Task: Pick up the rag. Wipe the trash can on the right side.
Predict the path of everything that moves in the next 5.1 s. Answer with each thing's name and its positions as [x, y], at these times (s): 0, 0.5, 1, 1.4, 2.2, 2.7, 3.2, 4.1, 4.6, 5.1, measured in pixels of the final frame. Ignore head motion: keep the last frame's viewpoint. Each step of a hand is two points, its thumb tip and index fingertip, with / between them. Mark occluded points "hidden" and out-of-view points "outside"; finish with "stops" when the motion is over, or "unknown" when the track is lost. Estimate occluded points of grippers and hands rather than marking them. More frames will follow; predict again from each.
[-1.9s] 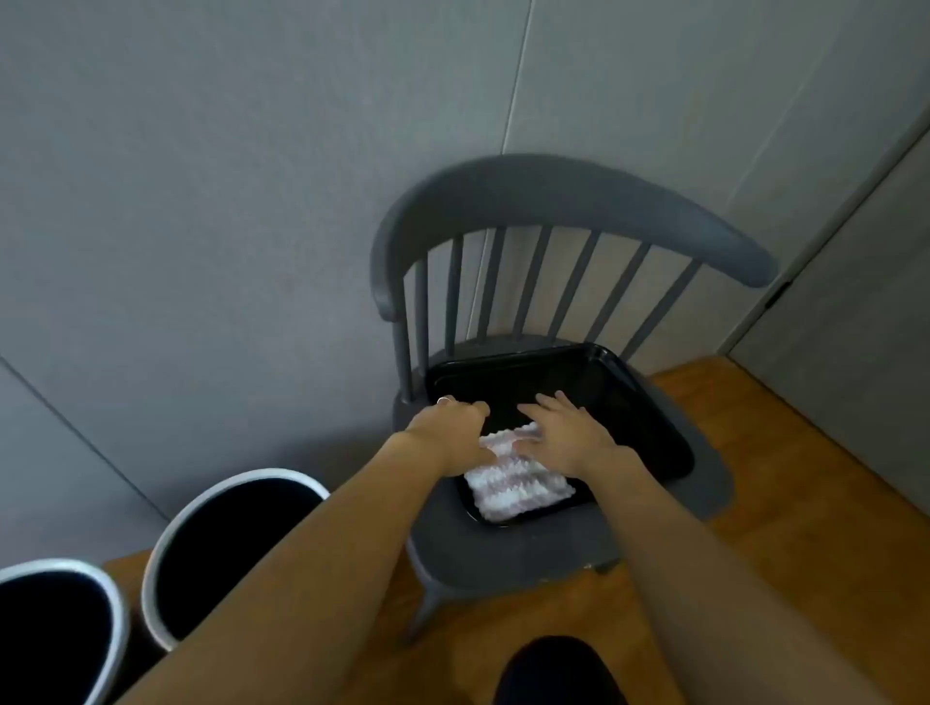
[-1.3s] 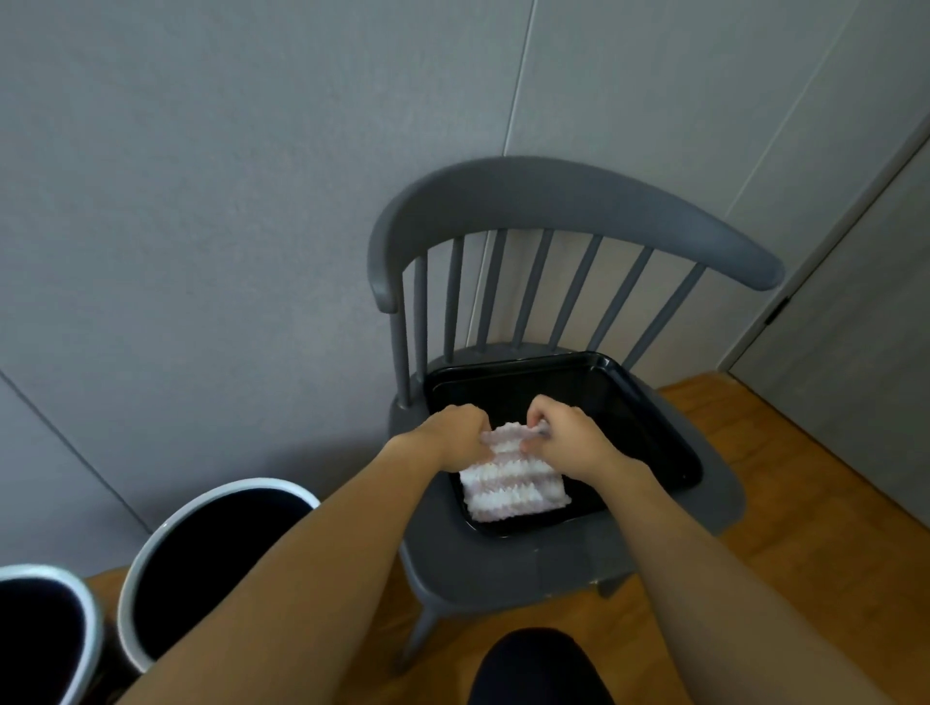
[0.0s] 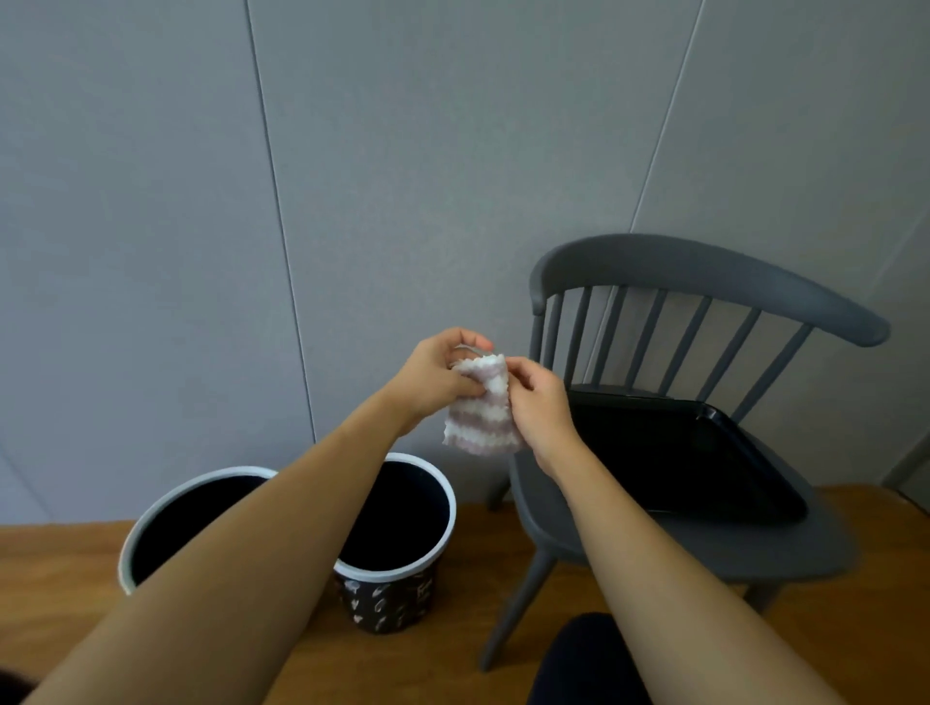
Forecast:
white and pink striped rag: [481, 407] [422, 418] [431, 479] [434, 505] [437, 446] [423, 418] [409, 470] [396, 472] [386, 489] [384, 478]
black trash can with deer print: [389, 541] [389, 541] [389, 541] [384, 531] [392, 532] [387, 501] [385, 546] [375, 548] stops
left hand: [483, 392]/[491, 354] [435, 397]/[434, 369] [410, 492]/[410, 462] [413, 585]/[414, 556] [375, 461]/[392, 459] [382, 414]/[388, 408] [380, 463]/[385, 461] [373, 469]/[383, 464] stops
right hand: [496, 365]/[483, 366] [447, 373]/[423, 373] [431, 457]/[427, 463] [438, 502]/[438, 498] [442, 442]/[440, 438] [430, 414]/[430, 410] [415, 469]/[414, 463] [402, 475]/[403, 466] [388, 500]/[386, 487] [388, 487]/[387, 474]

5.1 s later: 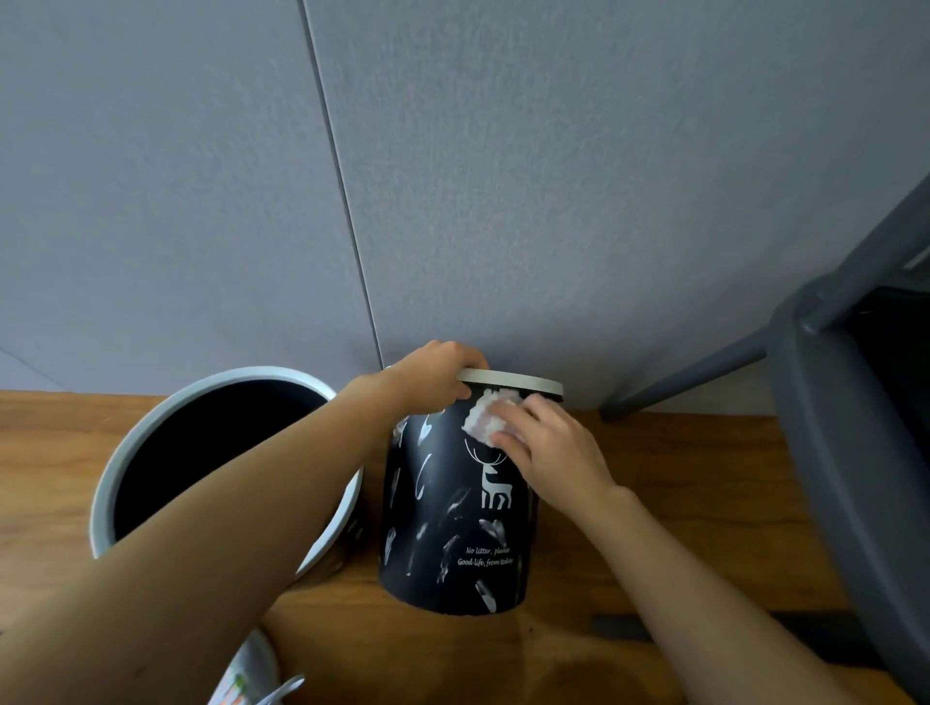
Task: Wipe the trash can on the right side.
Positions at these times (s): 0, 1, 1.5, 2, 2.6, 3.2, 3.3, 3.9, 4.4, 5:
white and pink striped rag: [490, 417] [493, 468] [498, 476] [506, 438] [493, 480] [494, 478] [495, 496] [479, 510] [485, 499] [473, 527]
left hand: [462, 389]/[484, 380] [468, 400]/[492, 386] [469, 400]/[494, 384] [474, 393]/[503, 374] [484, 406]/[492, 374] [471, 412]/[482, 381] [476, 412]/[489, 379] [467, 421]/[482, 364] stops
right hand: [497, 431]/[493, 407] [498, 486]/[491, 459] [511, 489]/[501, 466] [514, 450]/[508, 423] [502, 489]/[494, 466] [502, 496]/[498, 473] [504, 512]/[499, 491] [487, 525]/[482, 501] [494, 512]/[491, 489] [484, 541]/[476, 518]

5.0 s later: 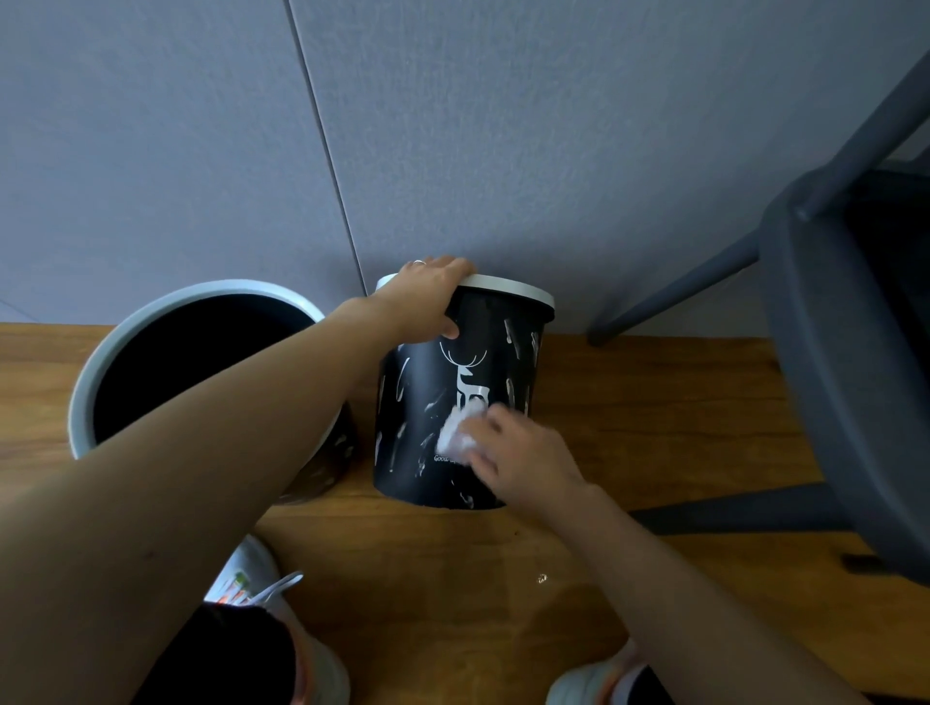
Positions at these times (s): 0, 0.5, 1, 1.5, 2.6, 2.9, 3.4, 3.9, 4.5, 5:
white and pink striped rag: [459, 433] [476, 443] [465, 410] [470, 407] [512, 329] [502, 365] [505, 353] [506, 339] [495, 405] [492, 417]
black trash can with deer print: [455, 394] [454, 392] [458, 398] [455, 402] [461, 406] [464, 404] [477, 402] [471, 396] stops
left hand: [455, 332]/[470, 274] [454, 332]/[468, 275] [462, 335]/[480, 276] [454, 336]/[487, 280] [458, 336]/[494, 288] [455, 334]/[491, 289] [455, 334]/[487, 286] [446, 329]/[483, 274] [449, 332]/[494, 274] [451, 349]/[492, 276]
right hand: [470, 445]/[463, 425] [487, 456]/[480, 442] [475, 425]/[471, 405] [481, 422]/[475, 403] [520, 330]/[521, 317] [507, 381]/[502, 361] [510, 369]/[505, 343] [511, 351]/[506, 330] [507, 417]/[497, 403] [502, 429]/[492, 408]

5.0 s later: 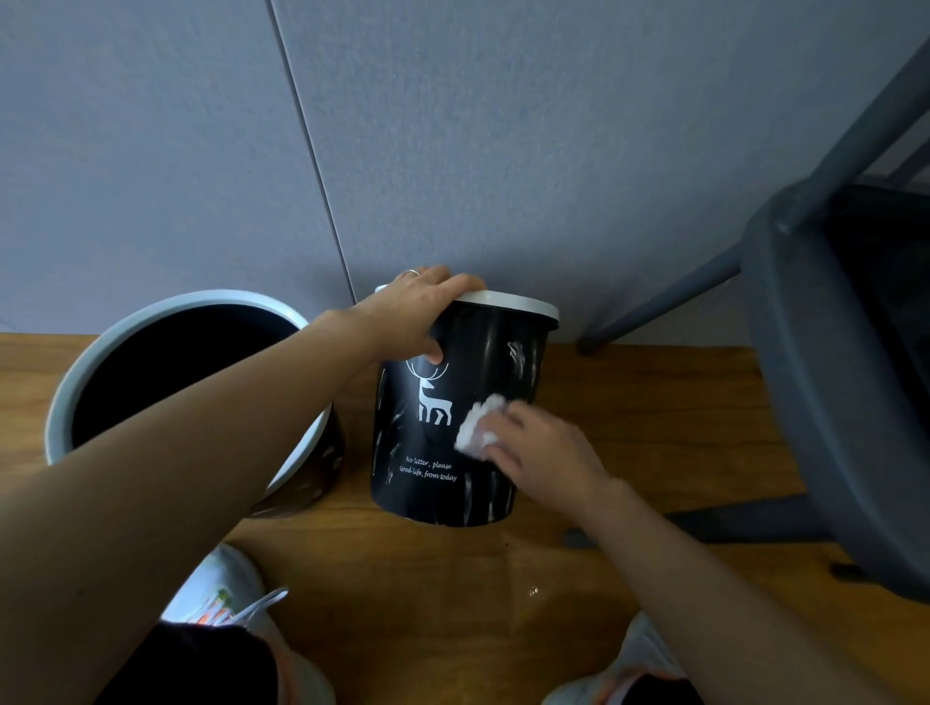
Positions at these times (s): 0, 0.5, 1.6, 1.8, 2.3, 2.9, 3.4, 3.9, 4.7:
white and pink striped rag: [480, 427] [478, 398] [474, 447] [465, 505] [444, 513] [473, 497] [463, 499] [453, 495] [464, 412]
left hand: [439, 359]/[479, 287] [439, 359]/[480, 285] [431, 359]/[470, 282] [430, 359]/[468, 282] [427, 360]/[467, 285] [436, 360]/[463, 283] [449, 350]/[452, 295] [448, 359]/[469, 284] [443, 362]/[475, 288]
right hand: [489, 439]/[480, 418] [486, 414]/[481, 393] [485, 462]/[475, 442] [478, 521]/[468, 507] [456, 524]/[443, 506] [489, 520]/[481, 504] [477, 517]/[468, 500] [466, 516]/[457, 497] [476, 428]/[465, 404]

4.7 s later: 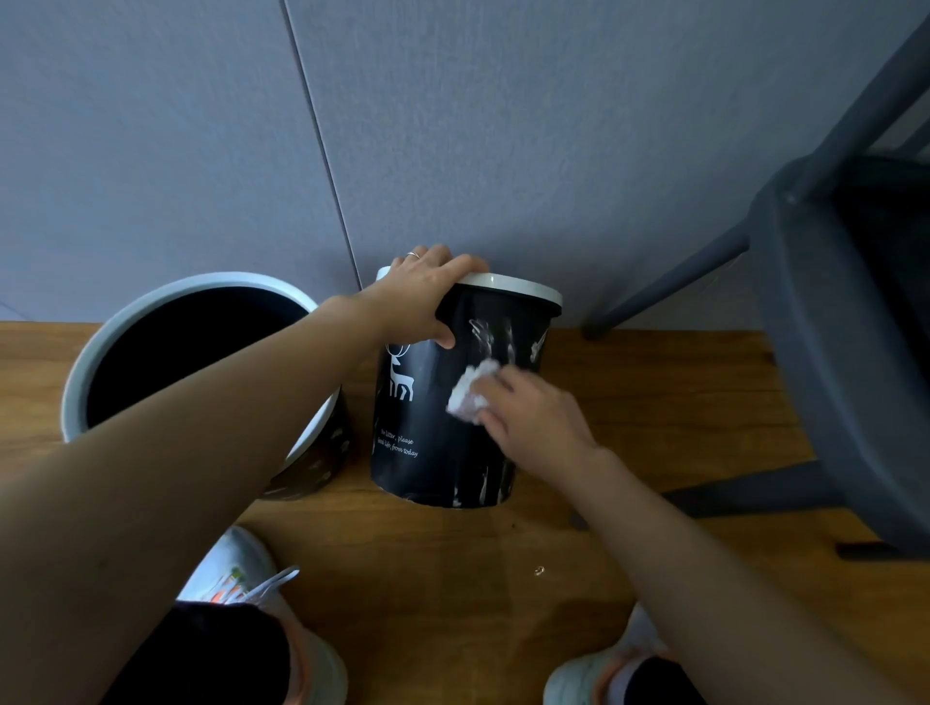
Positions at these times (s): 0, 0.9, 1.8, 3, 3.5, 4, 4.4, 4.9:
white and pink striped rag: [471, 391] [484, 364] [479, 393] [482, 385] [462, 406] [452, 494] [451, 497] [458, 508]
right hand: [483, 407]/[472, 383] [500, 381]/[484, 354] [492, 404]/[477, 384] [495, 387]/[482, 372] [480, 408]/[464, 392] [464, 497]/[442, 476] [462, 498]/[443, 476] [465, 512]/[445, 494]

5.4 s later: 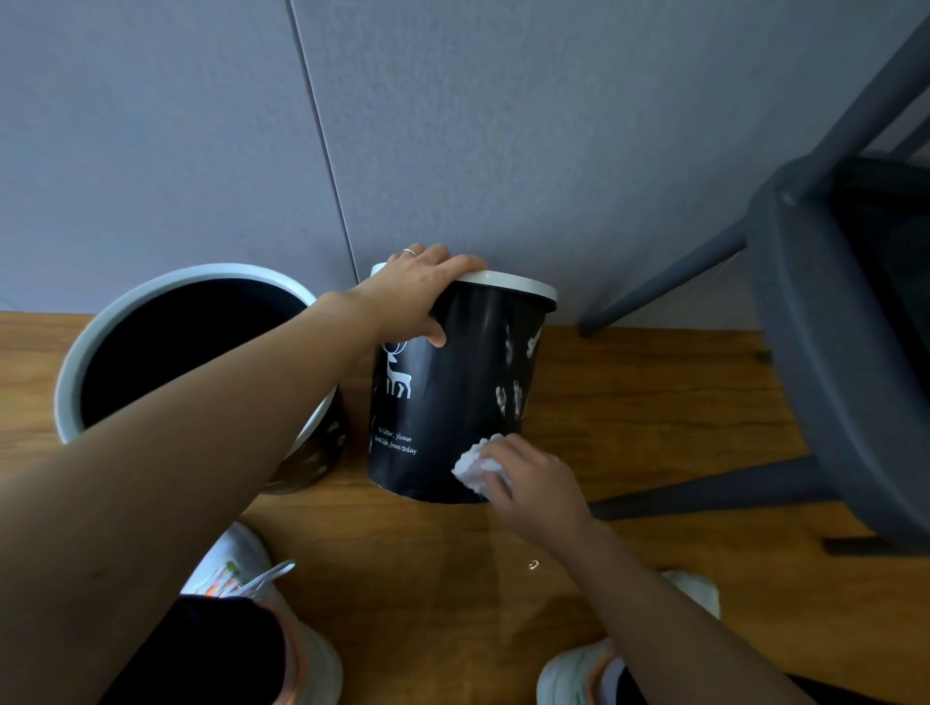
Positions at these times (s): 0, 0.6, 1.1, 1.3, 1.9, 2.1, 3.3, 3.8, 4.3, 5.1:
white and pink striped rag: [478, 464] [513, 429] [495, 434] [513, 374] [507, 371] [516, 338] [481, 362] [455, 439] [453, 452] [478, 369]
left hand: [443, 338]/[480, 265] [440, 339]/[474, 263] [440, 340]/[475, 266] [441, 345]/[479, 270] [461, 333]/[474, 280] [451, 323]/[484, 273] stops
right hand: [492, 467]/[479, 453] [519, 417]/[520, 417] [491, 416]/[498, 395] [516, 355]/[521, 340] [508, 364]/[501, 344] [519, 334]/[513, 315] [500, 381]/[485, 362] [476, 456]/[452, 437] [473, 466]/[450, 448] [492, 387]/[481, 365]

